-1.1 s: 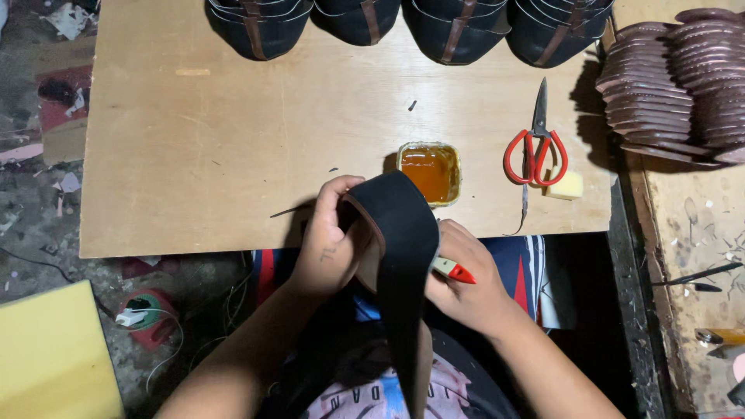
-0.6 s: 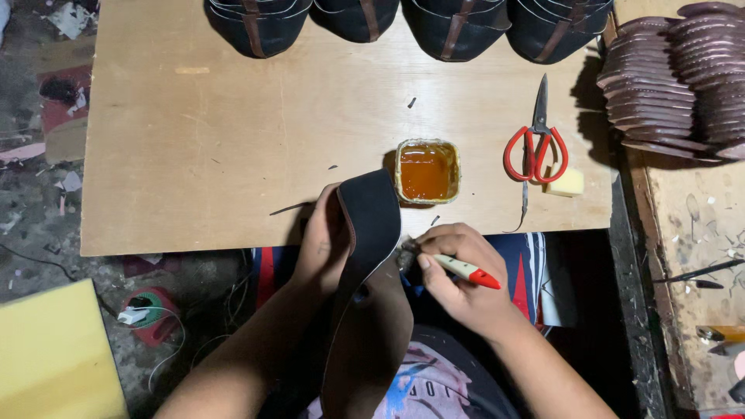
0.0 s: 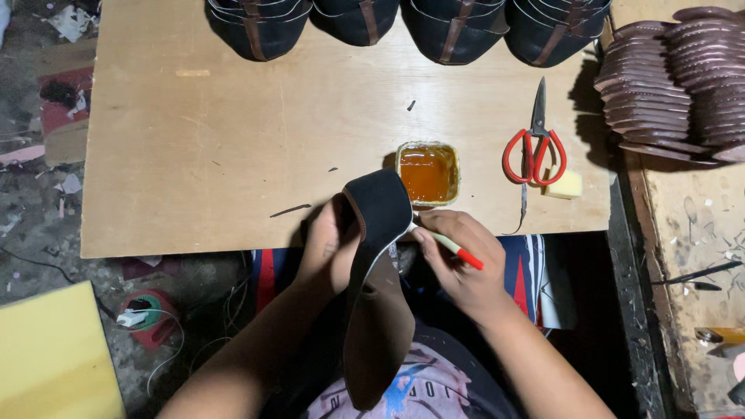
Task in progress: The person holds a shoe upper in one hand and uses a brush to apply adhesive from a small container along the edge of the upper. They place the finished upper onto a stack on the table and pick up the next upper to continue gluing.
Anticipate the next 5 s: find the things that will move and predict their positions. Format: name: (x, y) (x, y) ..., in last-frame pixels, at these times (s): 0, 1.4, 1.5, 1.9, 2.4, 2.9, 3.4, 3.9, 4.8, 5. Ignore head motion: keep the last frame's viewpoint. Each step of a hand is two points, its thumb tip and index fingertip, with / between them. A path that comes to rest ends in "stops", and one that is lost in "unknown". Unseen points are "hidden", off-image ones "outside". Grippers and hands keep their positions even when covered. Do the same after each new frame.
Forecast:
black shoe upper with brown lining: (377, 274) (358, 273) (364, 268) (381, 276) (367, 269) (375, 270) (376, 272) (364, 275) (352, 261) (347, 248)
glue brush with red-tipped cream handle: (442, 241) (450, 227) (449, 224) (452, 175) (483, 201) (466, 216) (456, 210) (478, 237) (476, 248) (471, 254)
left hand: (374, 220)/(373, 191) (341, 193)/(361, 182) (342, 179)/(365, 174) (369, 213)/(362, 195) (378, 231)/(371, 192) (384, 237)/(381, 202) (382, 246)/(383, 212) (384, 267)/(396, 229) (380, 266)/(396, 243) (374, 250)/(384, 227)
right hand: (416, 236)/(423, 225) (425, 232)/(426, 220) (427, 223)/(430, 209) (435, 180)/(441, 166) (465, 202)/(468, 190) (442, 217)/(442, 204) (431, 214)/(431, 205) (452, 242)/(449, 232) (452, 252)/(450, 242) (448, 255)/(446, 246)

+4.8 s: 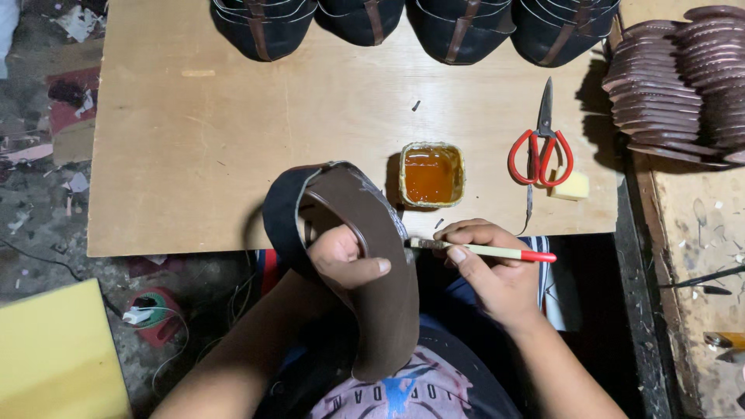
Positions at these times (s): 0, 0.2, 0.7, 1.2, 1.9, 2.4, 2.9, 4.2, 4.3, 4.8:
black shoe upper with brown lining: (355, 262) (350, 249) (331, 179) (324, 211) (354, 265) (356, 274) (341, 270) (352, 262) stops
glue brush with red-tipped cream handle: (481, 250) (475, 256) (481, 194) (461, 172) (494, 199) (487, 204) (493, 191) (467, 202) (472, 199) (482, 197)
left hand: (384, 267)/(400, 244) (377, 251)/(388, 228) (296, 152)/(314, 124) (305, 150)/(312, 113) (381, 211)/(373, 239) (382, 213)/(385, 225) (381, 202)/(381, 162) (371, 212)/(396, 169) (371, 211)/(395, 168) (367, 213)/(384, 165)
right hand: (456, 254)/(454, 244) (452, 257)/(450, 247) (464, 198)/(465, 180) (448, 183)/(454, 168) (477, 206)/(476, 188) (465, 210)/(464, 195) (472, 196)/(472, 181) (449, 202)/(451, 185) (452, 200)/(455, 183) (460, 195)/(465, 179)

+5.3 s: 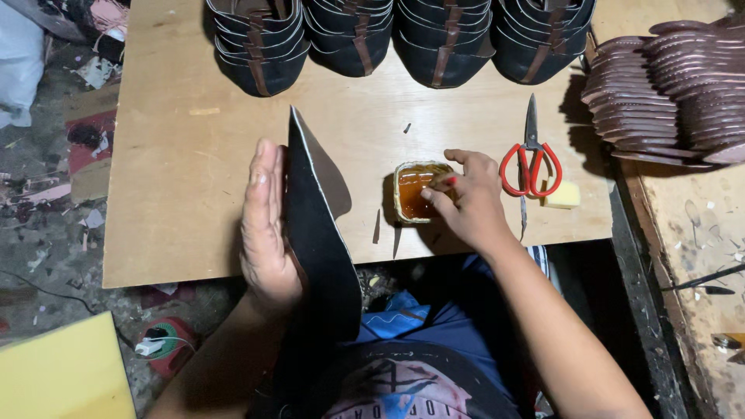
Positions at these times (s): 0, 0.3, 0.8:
black shoe upper with brown lining: (320, 244) (318, 233) (350, 260)
glue brush with red-tipped cream handle: (443, 183) (472, 203) (492, 189)
left hand: (309, 203)/(267, 156) (316, 196)/(320, 159) (356, 227)/(377, 195)
right hand: (430, 191)/(439, 182) (454, 210)/(457, 201) (467, 194)/(470, 179)

